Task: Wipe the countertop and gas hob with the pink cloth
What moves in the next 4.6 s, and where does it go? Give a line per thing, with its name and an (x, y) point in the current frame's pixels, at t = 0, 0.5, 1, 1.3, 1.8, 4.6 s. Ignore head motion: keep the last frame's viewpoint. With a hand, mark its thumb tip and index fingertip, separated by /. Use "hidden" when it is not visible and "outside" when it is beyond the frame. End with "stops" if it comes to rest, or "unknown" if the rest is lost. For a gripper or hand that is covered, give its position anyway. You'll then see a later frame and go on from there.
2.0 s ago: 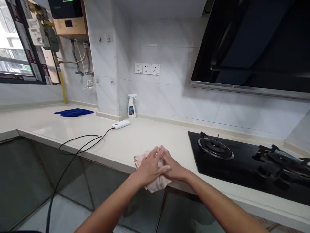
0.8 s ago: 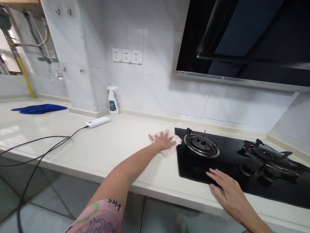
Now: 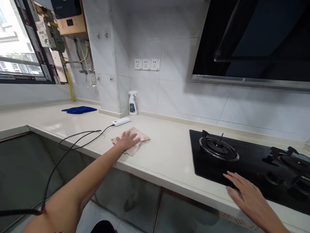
pink cloth: (132, 141) (165, 143) (171, 188) (224, 207) (196, 192) (184, 132)
left hand: (142, 139)/(138, 135) (172, 141)/(170, 138) (178, 170)/(180, 175) (229, 216)/(232, 199) (193, 204)/(203, 189) (190, 133)/(189, 129)
right hand: (227, 188)/(222, 176) (228, 186)/(223, 176) (230, 182)/(225, 174) (238, 178)/(229, 176) (233, 184)/(231, 179) unknown

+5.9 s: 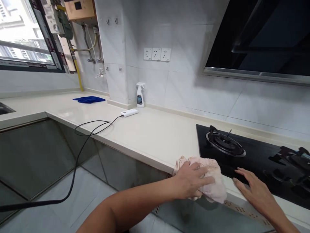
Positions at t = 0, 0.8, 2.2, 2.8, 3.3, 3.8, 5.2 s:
pink cloth: (202, 178) (107, 139) (142, 152) (202, 177) (197, 174) (303, 218) hidden
left hand: (201, 194)/(212, 181) (111, 142)/(111, 133) (148, 155)/(147, 147) (212, 197)/(213, 174) (166, 143)/(164, 140) (163, 146)/(163, 140) unknown
right hand: (234, 178)/(234, 173) (232, 180)/(233, 173) (233, 173)/(231, 168) (237, 170)/(231, 165) (176, 175)/(181, 158) (309, 213)/outside unknown

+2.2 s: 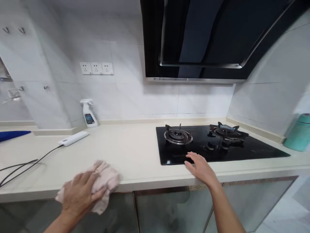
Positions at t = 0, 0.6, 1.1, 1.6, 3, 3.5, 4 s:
pink cloth: (94, 186) (165, 180) (159, 179) (230, 173) hidden hidden (234, 144)
left hand: (104, 185)/(102, 177) (177, 195)/(173, 171) (125, 161)/(124, 158) (123, 166)/(124, 159) unknown
right hand: (187, 162)/(185, 158) (184, 159)/(181, 156) (140, 192)/(142, 171) (230, 167)/(232, 162) unknown

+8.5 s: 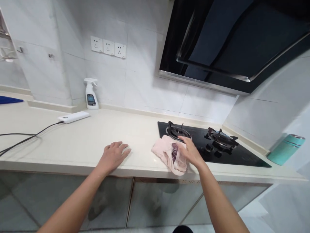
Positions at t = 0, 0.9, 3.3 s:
pink cloth: (170, 154) (181, 167) (256, 168)
right hand: (178, 144)/(178, 138) (182, 173)/(183, 165) (249, 162)/(255, 165)

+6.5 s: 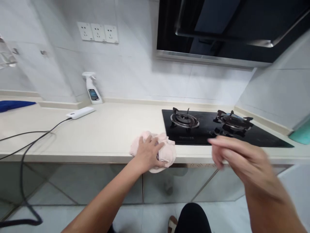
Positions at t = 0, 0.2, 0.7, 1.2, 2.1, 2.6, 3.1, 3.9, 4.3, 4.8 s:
pink cloth: (155, 151) (169, 152) (126, 154) (72, 155) (112, 126) (144, 111) (164, 111) (163, 132) (160, 153) (147, 147)
left hand: (165, 165)/(163, 144) (182, 164)/(180, 151) (129, 169)/(131, 148) (72, 158)/(71, 149) (118, 123)/(113, 121) (148, 108)/(145, 109) (170, 108)/(167, 107) (176, 133)/(170, 127) (161, 159)/(164, 149) (154, 146)/(152, 137)
right hand: (225, 154)/(207, 148) (192, 135)/(188, 134) (192, 142)/(191, 140) (191, 140)/(188, 141) (199, 151)/(195, 141) (198, 150)/(194, 139) (200, 146)/(195, 138) (200, 143)/(195, 140) (199, 145)/(195, 140) (199, 137)/(196, 136)

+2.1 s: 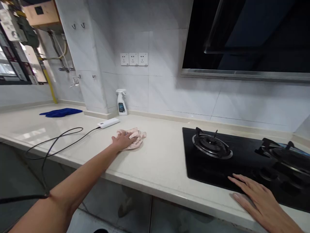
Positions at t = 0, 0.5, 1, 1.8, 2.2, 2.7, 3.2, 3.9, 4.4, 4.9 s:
pink cloth: (132, 138) (165, 127) (186, 128) (184, 157) (178, 186) (163, 173) (173, 178) (190, 151) (254, 143) (241, 154)
left hand: (137, 137)/(133, 133) (169, 124)/(166, 124) (193, 127)/(190, 125) (200, 163)/(193, 151) (178, 197)/(183, 182) (171, 175)/(170, 161) (147, 158)/(148, 150) (142, 158)/(143, 155) stops
right hand: (235, 198)/(229, 179) (235, 197)/(228, 177) (238, 191)/(230, 176) (237, 187)/(229, 177) (236, 189)/(229, 177) (237, 178)/(231, 173) (171, 204)/(167, 175) (188, 155)/(191, 149) (272, 134)/(271, 130) (232, 152)/(233, 154)

